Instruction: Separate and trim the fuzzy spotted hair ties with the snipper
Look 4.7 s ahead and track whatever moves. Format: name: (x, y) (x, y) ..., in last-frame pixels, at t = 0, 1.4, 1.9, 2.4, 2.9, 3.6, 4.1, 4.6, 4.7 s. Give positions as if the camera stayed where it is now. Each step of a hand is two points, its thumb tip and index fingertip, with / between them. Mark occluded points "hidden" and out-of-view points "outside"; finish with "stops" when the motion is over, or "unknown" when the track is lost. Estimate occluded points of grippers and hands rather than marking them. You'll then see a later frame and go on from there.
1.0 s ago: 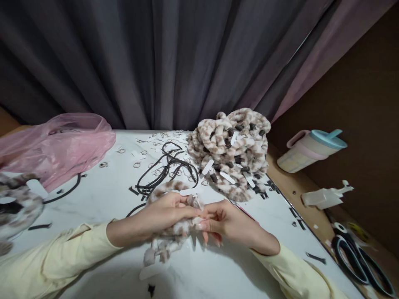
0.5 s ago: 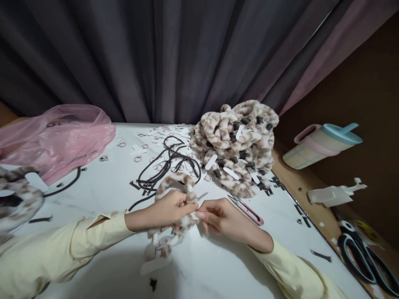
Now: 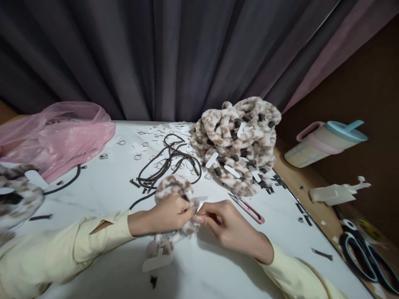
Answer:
fuzzy spotted hair tie: (178, 205) (187, 188) (186, 201) (191, 206) (211, 217) (237, 224) (244, 233) stops
pink thread snips: (248, 208) (248, 208) (248, 208) (255, 212) (338, 277) (296, 260) (323, 277) (323, 280) (323, 281)
left hand: (193, 209)/(179, 217) (210, 190)/(205, 192) (211, 202)/(202, 206) (216, 207)/(200, 210) (232, 207)/(218, 210) (259, 212)/(256, 206) (276, 228)/(255, 224) (272, 224)/(250, 222) (272, 223)/(249, 222)
right hand: (196, 217)/(200, 228) (213, 196)/(216, 211) (242, 200)/(237, 196) (261, 217)/(256, 225) (296, 243)/(281, 243) (272, 249)/(263, 237) (280, 254)/(272, 249) (283, 260)/(272, 251) (284, 260)/(273, 251)

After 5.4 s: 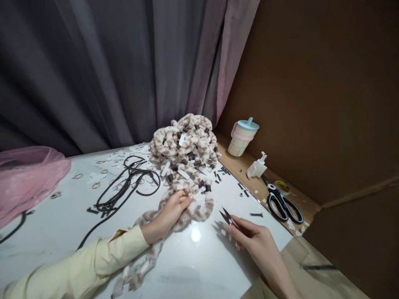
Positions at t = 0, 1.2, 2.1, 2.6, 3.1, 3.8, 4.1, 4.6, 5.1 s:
fuzzy spotted hair tie: (182, 211) (176, 212) (174, 211) (174, 214) (174, 215) (171, 214) (169, 217) stops
pink thread snips: (231, 222) (192, 228) (192, 227) (189, 229) (188, 230) (199, 225) (254, 187) (258, 187) (253, 196)
left hand: (197, 196)/(190, 202) (188, 210)/(178, 221) (185, 211)/(180, 219) (185, 215)/(180, 225) (183, 216)/(181, 224) (181, 210)/(181, 215) (183, 210)/(180, 219) stops
right hand: (226, 223)/(224, 222) (189, 225)/(188, 247) (191, 226)/(189, 246) (190, 227)/(183, 241) (189, 227)/(184, 242) (204, 222)/(197, 230) (250, 185)/(253, 195) (255, 189)/(257, 183) (247, 196)/(255, 202)

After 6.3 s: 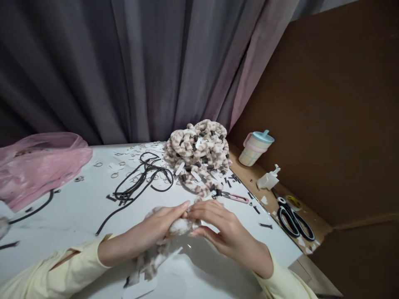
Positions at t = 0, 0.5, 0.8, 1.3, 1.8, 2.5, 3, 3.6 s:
right hand: (194, 233)/(189, 221) (195, 214)/(186, 224) (192, 214)/(188, 221) (195, 218)/(191, 225) (193, 229)/(184, 227) (199, 229)/(183, 230) (197, 239)/(182, 227) (189, 228)/(182, 222)

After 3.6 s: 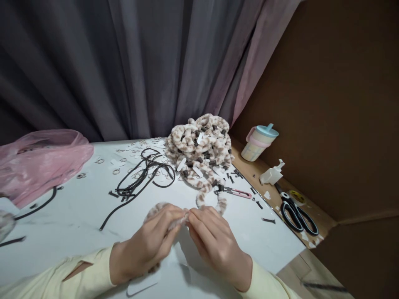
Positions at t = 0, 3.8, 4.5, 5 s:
fuzzy spotted hair tie: (175, 219) (135, 212) (144, 180) (148, 173)
short black cord: hidden (122, 187) (187, 161) (181, 165)
left hand: (178, 220)/(188, 218) (111, 262)/(149, 237) (138, 184)/(144, 187) (136, 168)/(149, 172)
right hand: (192, 224)/(184, 219) (128, 184)/(128, 189) (180, 129)/(186, 127) (179, 143)/(182, 145)

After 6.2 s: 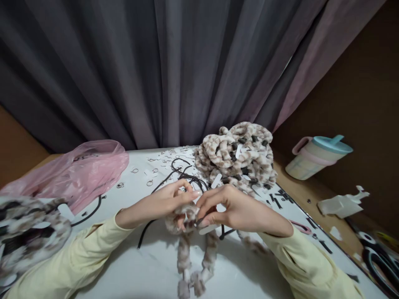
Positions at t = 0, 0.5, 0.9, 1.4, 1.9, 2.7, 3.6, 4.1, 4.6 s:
fuzzy spotted hair tie: (184, 216) (180, 222) (185, 216) (194, 201) (204, 211) (184, 209) (194, 188) (192, 187) (204, 212)
short black cord: (223, 230) (203, 205) (204, 202) (204, 200) (206, 209) (201, 184) (193, 186) (196, 201) (215, 213)
left hand: (200, 195)/(193, 201) (203, 197)/(197, 202) (206, 204)/(199, 204) (195, 201)/(196, 197) (192, 216)/(205, 220) (195, 186)/(188, 189) (187, 186)/(189, 181) (188, 196)/(195, 194) (197, 210)/(208, 209)
right hand: (200, 225)/(196, 227) (211, 203)/(201, 214) (213, 205)/(201, 215) (222, 198)/(206, 201) (216, 192)/(202, 202) (203, 200)/(194, 200) (193, 188)/(196, 199) (204, 194)/(203, 205) (217, 187)/(204, 203)

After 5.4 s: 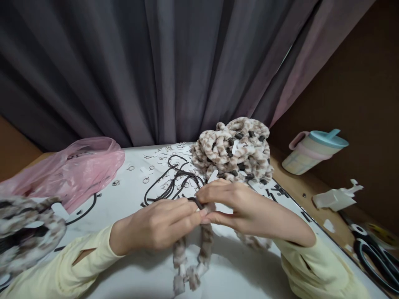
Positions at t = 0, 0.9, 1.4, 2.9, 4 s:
fuzzy spotted hair tie: (201, 208) (193, 195) (197, 183) (194, 185) (202, 207)
short black cord: (196, 202) (195, 192) (199, 177) (195, 198) hidden
left hand: (191, 224)/(214, 219) (190, 197)/(197, 199) (190, 176)/(199, 177) (192, 174)/(186, 178) (199, 212)/(198, 210)
right hand: (204, 223)/(198, 211) (200, 197)/(200, 204) (202, 180)/(204, 187) (207, 187)/(204, 192) (196, 193)/(203, 200)

